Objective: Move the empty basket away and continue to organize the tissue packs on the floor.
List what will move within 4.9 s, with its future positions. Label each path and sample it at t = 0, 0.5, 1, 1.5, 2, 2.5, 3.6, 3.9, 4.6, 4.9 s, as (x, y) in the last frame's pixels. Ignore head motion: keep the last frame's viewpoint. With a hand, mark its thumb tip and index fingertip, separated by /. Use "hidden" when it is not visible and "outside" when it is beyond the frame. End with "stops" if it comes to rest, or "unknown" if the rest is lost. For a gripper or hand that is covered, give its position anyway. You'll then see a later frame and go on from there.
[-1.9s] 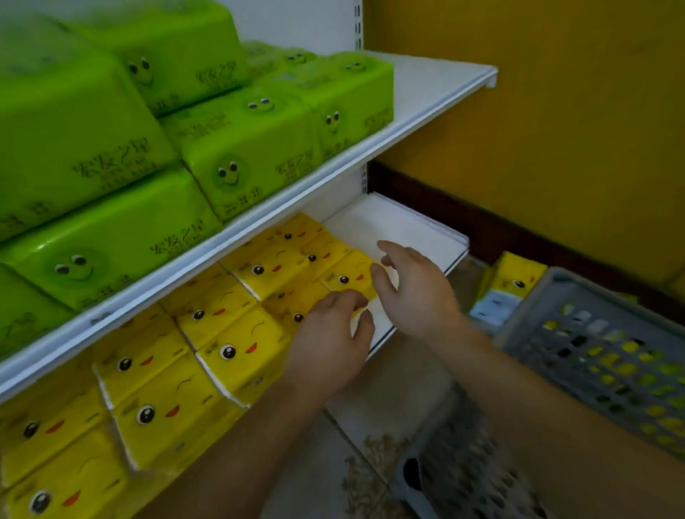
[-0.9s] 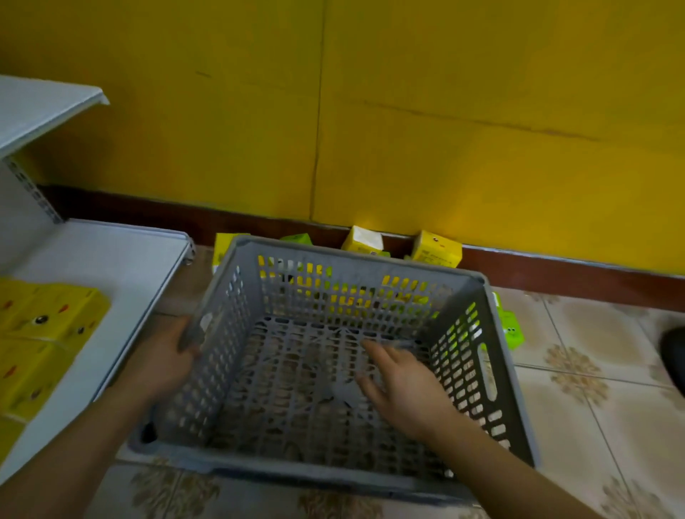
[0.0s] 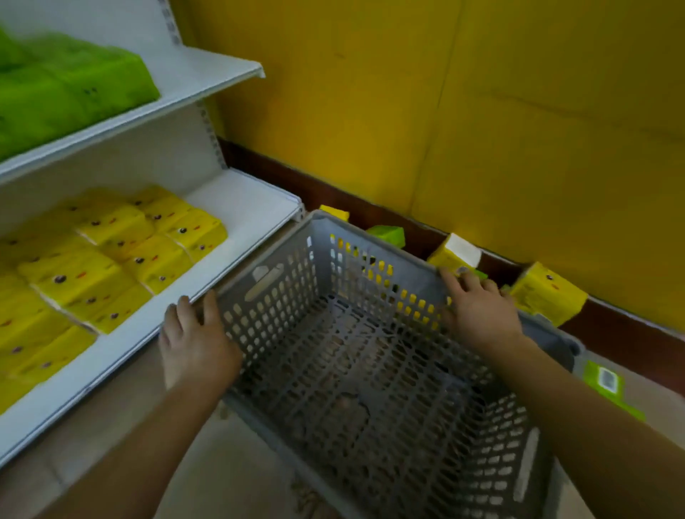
gray plastic basket: (380, 385) (315, 466) outside hidden hidden outside hidden hidden hidden hidden
yellow tissue pack: (334, 214) (334, 214) (334, 214) (334, 214) (334, 214) (334, 214) (322, 236) (305, 236) (158, 233) (140, 253)
left hand: (228, 340)/(204, 293) outside/(111, 499) outside outside outside (143, 401)/(126, 388) (310, 229)/(306, 240) (292, 222)/(285, 226) (161, 239)/(126, 229) (132, 256)/(114, 241)
right hand: (436, 303)/(445, 263) (387, 345)/(361, 297) outside/(157, 474) outside outside (209, 345)/(208, 311) (316, 221)/(332, 205) (304, 218)/(313, 209) (161, 219)/(164, 206) (143, 231)/(154, 233)

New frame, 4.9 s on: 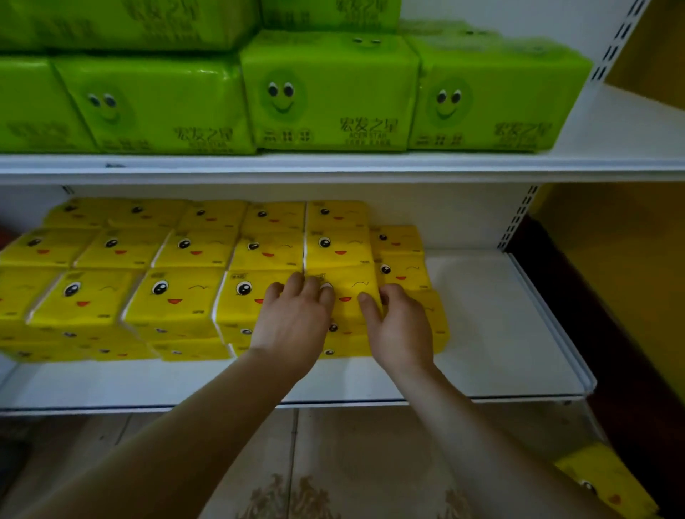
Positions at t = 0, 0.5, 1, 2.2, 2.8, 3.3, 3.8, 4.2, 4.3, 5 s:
yellow tissue pack: (345, 300) (331, 297) stops
yellow tissue pack: (605, 482) (605, 482) (593, 488) (432, 235) (397, 224) stops
yellow tissue pack: outside outside outside outside outside outside outside (592, 461) (582, 430) (434, 263)
left hand: (328, 312)/(329, 280) (489, 377)/(479, 364) (556, 494)/(536, 485) (394, 266)/(378, 252) (369, 273)/(370, 244) (570, 426)/(559, 431) outside (583, 452)/(551, 445) (557, 414)/(536, 397) (383, 286)/(377, 271)
right hand: (363, 292)/(373, 296) (562, 385)/(561, 378) (566, 489)/(612, 449) (434, 272)/(444, 226) (422, 246)/(407, 210) (604, 424)/(598, 410) (604, 517)/(630, 490) (608, 430)/(612, 419) (621, 405)/(609, 399) (435, 285)/(448, 246)

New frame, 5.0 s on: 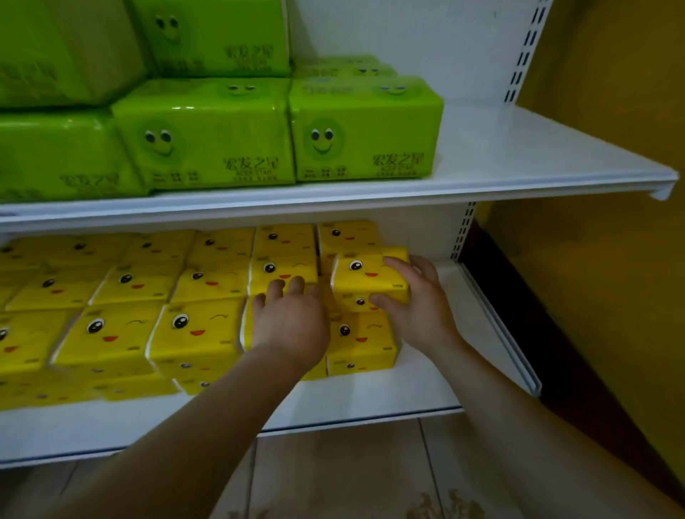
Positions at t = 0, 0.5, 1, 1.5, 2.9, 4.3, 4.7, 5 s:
yellow tissue pack: (370, 278) (347, 272) stops
yellow tissue pack: outside outside outside outside outside outside outside (538, 502)
left hand: (318, 306)/(314, 290) (347, 322)/(350, 304) outside (540, 505)/(530, 476) outside outside outside (521, 486)/(490, 467)
right hand: (373, 299)/(383, 261) (390, 288)/(385, 267) outside (585, 506)/(574, 475) (381, 52)/outside outside outside outside/(608, 481)

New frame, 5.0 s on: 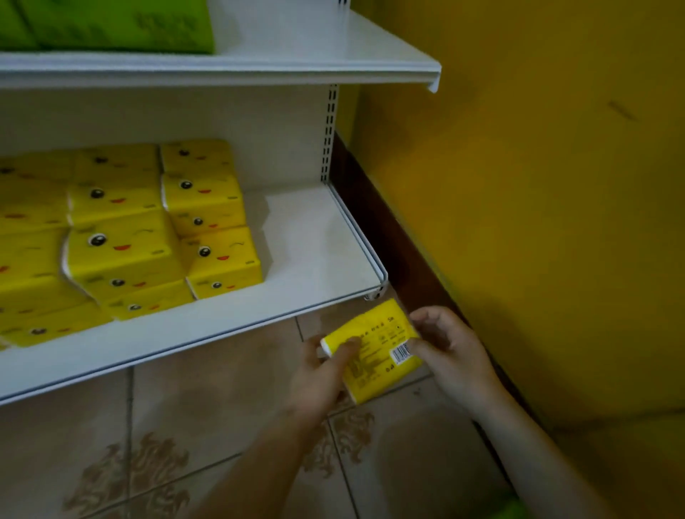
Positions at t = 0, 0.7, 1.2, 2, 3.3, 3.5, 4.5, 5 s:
yellow tissue pack: (371, 350) (257, 263) (231, 227) (212, 220) stops
yellow tissue pack: hidden hidden hidden hidden (400, 371) (363, 283) (267, 188) (263, 173)
left hand: (355, 339)/(338, 336) (235, 259)/(216, 237) (211, 229)/(189, 196) (310, 279)/(309, 272) (391, 360)/(378, 350) (344, 292)/(339, 291) (241, 200)/(225, 177) (238, 200)/(226, 177)
right hand: (406, 345)/(409, 318) (285, 314)/(296, 252) (241, 252)/(256, 200) (332, 270)/(339, 258) (443, 372)/(455, 358) (367, 334)/(414, 283) (298, 230)/(295, 216) (270, 209)/(266, 186)

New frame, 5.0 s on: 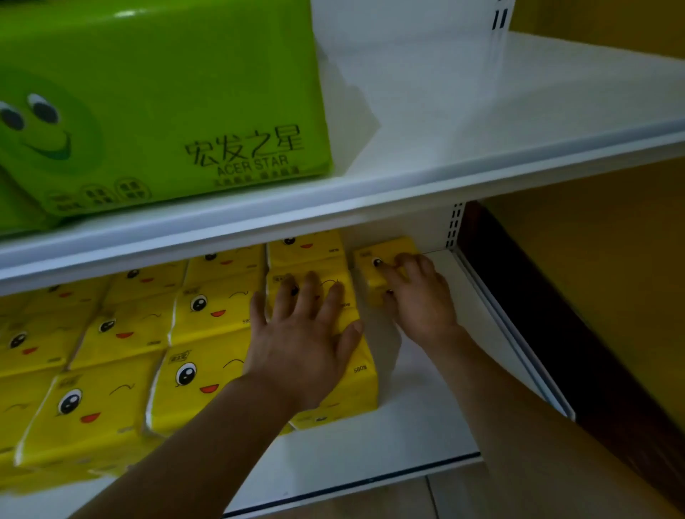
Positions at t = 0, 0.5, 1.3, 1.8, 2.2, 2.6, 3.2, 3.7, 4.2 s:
yellow tissue pack: hidden hidden hidden hidden hidden outside (388, 302) (386, 308) (386, 308)
left hand: (357, 322)/(340, 277) (376, 307)/(364, 286) outside unknown
right hand: (389, 298)/(384, 268) (421, 298)/(416, 265) unknown

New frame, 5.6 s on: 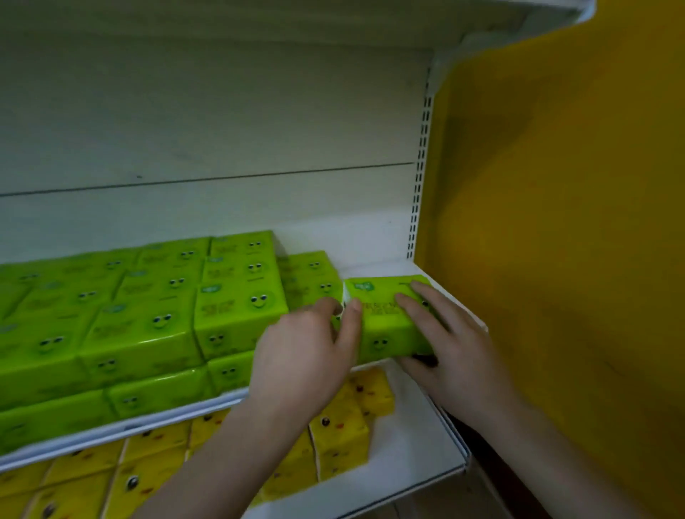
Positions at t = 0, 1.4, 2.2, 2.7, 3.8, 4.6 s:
green tissue pack: (387, 316) (297, 247) stops
yellow tissue pack: outside outside outside outside (410, 442) (360, 359)
left hand: (356, 297)/(338, 314) (539, 442)/(530, 466) outside outside (393, 433)/(386, 452) (354, 421)/(342, 390)
right hand: (395, 358)/(398, 297) outside/(607, 479) outside outside (421, 437)/(429, 415) (376, 350)/(378, 343)

